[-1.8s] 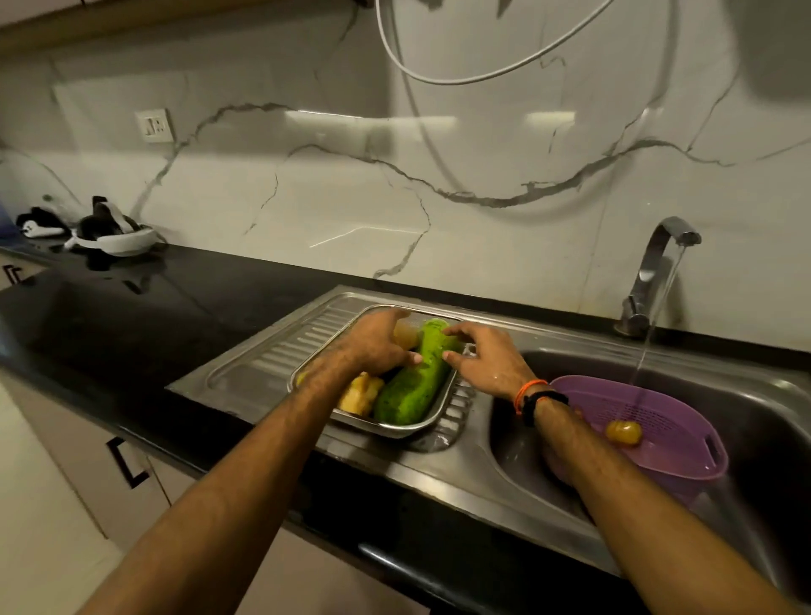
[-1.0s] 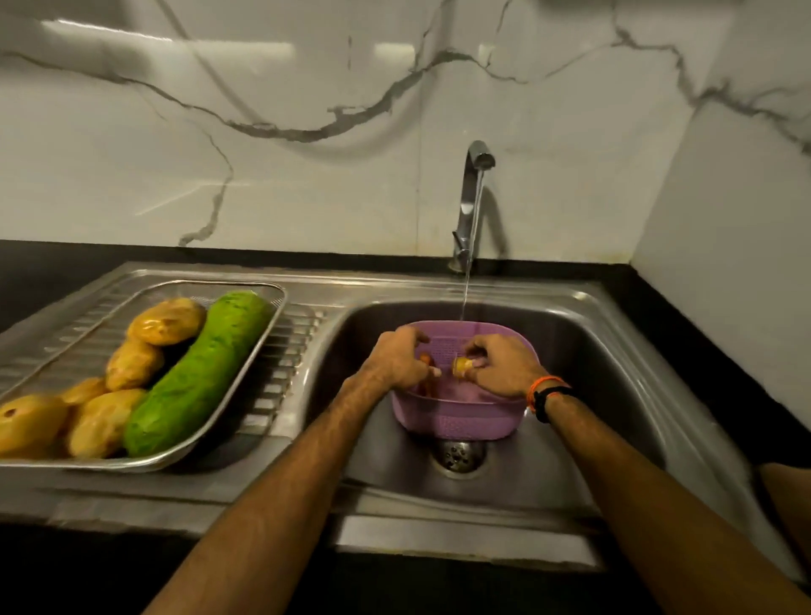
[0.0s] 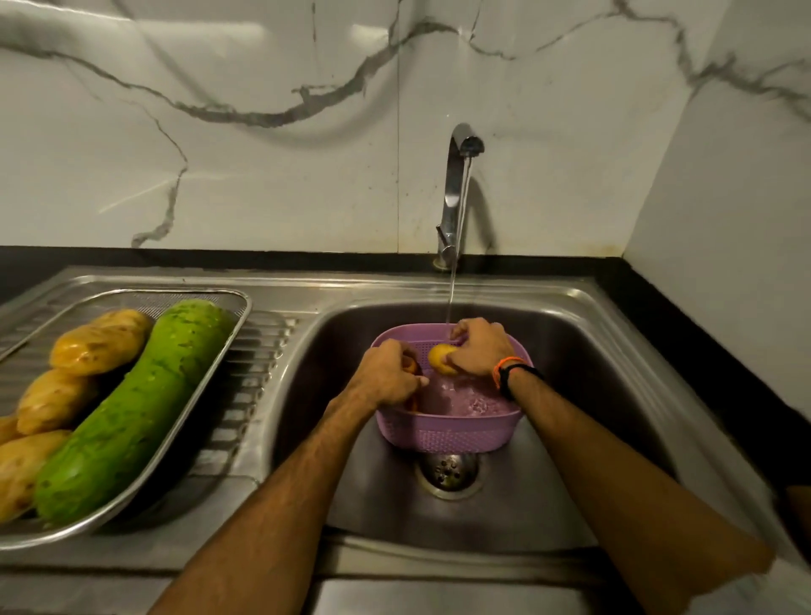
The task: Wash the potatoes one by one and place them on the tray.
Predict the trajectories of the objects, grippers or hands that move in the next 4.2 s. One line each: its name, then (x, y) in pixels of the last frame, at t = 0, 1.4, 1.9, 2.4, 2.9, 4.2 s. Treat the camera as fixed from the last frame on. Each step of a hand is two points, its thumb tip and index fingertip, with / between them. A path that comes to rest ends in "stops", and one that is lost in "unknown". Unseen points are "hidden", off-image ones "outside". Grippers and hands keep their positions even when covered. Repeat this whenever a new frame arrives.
small round potato: (444, 358) hidden (437, 306) hidden hidden (443, 315)
left hand: (425, 382)/(412, 361) (444, 321)/(457, 312) (432, 307)/(443, 308) (446, 317)/(455, 303) (448, 320)/(453, 305) (443, 323)/(447, 306)
right hand: (439, 359)/(449, 348) (456, 282)/(443, 288) (428, 297)/(437, 284) (448, 282)/(451, 275) (447, 281)/(457, 278) (450, 303)/(444, 295)

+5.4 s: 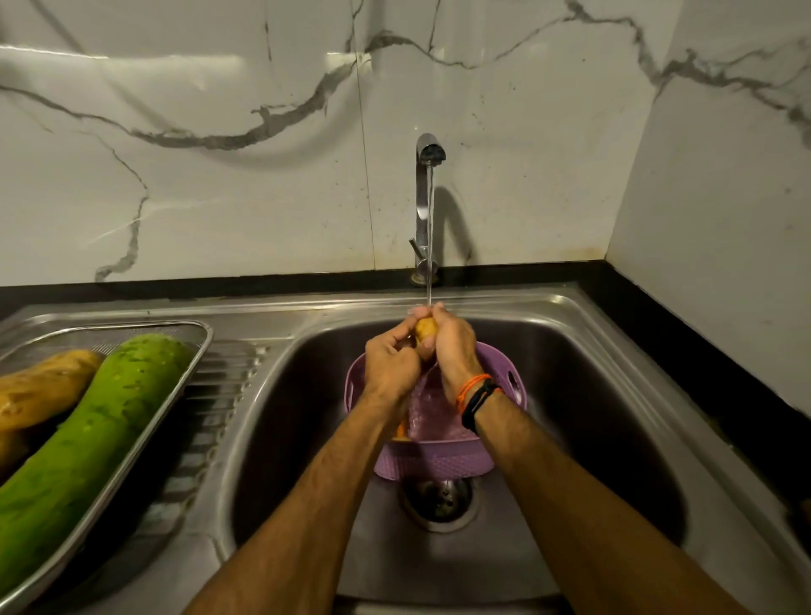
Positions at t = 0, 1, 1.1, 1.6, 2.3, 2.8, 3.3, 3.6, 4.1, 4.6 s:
small round potato: (426, 331) (423, 332) (421, 334) (436, 340) (437, 335) (436, 333) (439, 338) (439, 341) (439, 337) hidden
left hand: (428, 350)/(426, 313) (424, 351)/(422, 315) (427, 349)/(423, 311) (437, 348)/(420, 318) (432, 346)/(437, 318) (433, 352)/(434, 312) (434, 353)/(434, 321) (435, 357)/(436, 321) (438, 340)/(438, 320) (441, 295)/(459, 316)
right hand: (433, 305)/(414, 310) (429, 312)/(411, 313) (424, 318)/(411, 316) (438, 324)/(430, 331) (448, 316)/(433, 324) (442, 315)/(429, 326) (443, 321)/(430, 331) (442, 321)/(430, 329) (442, 323)/(430, 328) (435, 326)/(428, 315)

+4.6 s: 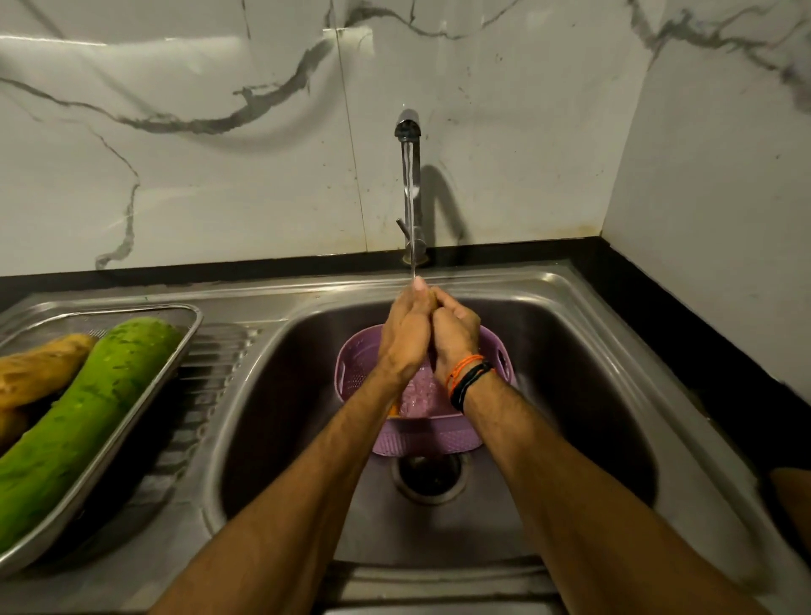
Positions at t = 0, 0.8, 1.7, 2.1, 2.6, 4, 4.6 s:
small round potato: hidden hidden (420, 317) (386, 312) (329, 380) (18, 312) outside
left hand: (423, 274)/(445, 295) (401, 252)/(429, 283) (383, 297)/(416, 294) (405, 305)/(396, 284) (323, 396)/(344, 385) (11, 344)/outside outside
right hand: (421, 306)/(415, 295) (406, 310)/(403, 287) (469, 292)/(448, 299) (418, 312)/(406, 320) (359, 420)/(363, 412) (64, 358)/(87, 338) outside/(39, 372)

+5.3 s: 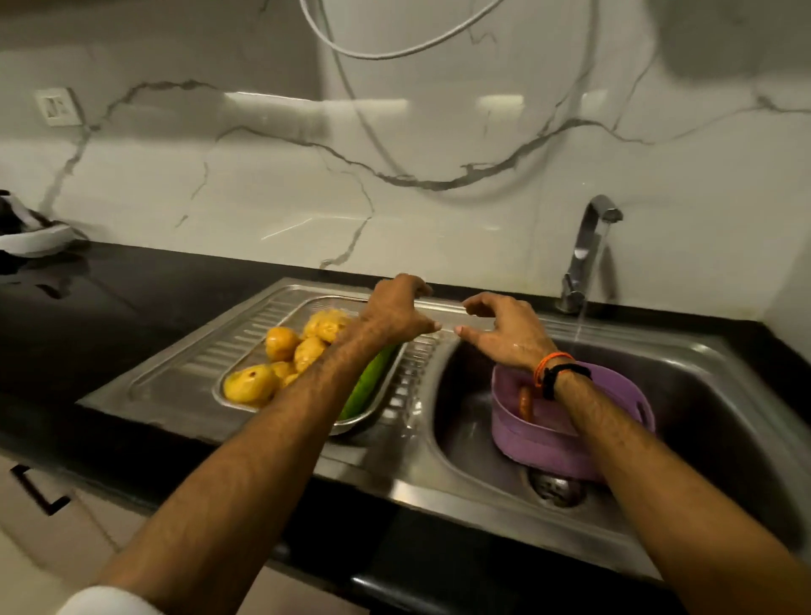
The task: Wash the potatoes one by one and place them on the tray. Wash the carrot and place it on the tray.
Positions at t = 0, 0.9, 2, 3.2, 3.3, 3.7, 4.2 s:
orange carrot: (526, 403) hidden (563, 371) hidden hidden (561, 344) hidden
left hand: (442, 324)/(428, 289) (546, 427)/(534, 408) (566, 370)/(569, 380) (574, 344)/(584, 341) (578, 346)/(587, 344) (569, 343)/(577, 343) (581, 347)/(590, 350)
right hand: (456, 328)/(463, 304) (573, 423)/(574, 411) (588, 389)/(576, 378) (566, 323)/(574, 318) (570, 325)/(578, 320) (554, 334)/(567, 328) (569, 327)/(583, 322)

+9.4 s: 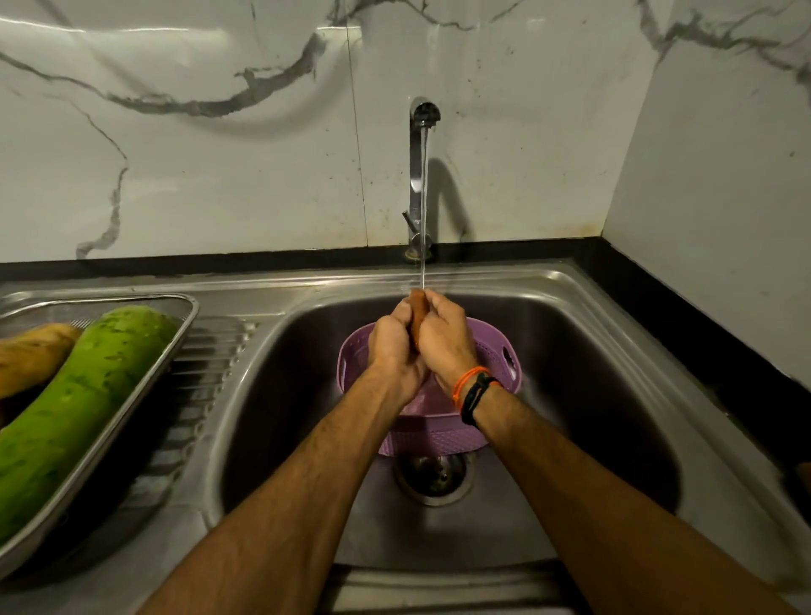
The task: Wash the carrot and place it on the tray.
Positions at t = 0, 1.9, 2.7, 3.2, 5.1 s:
right hand: (423, 312)/(417, 289) (399, 264)/(410, 281) (395, 275)/(404, 283) (413, 269)/(414, 279) (389, 291)/(400, 291)

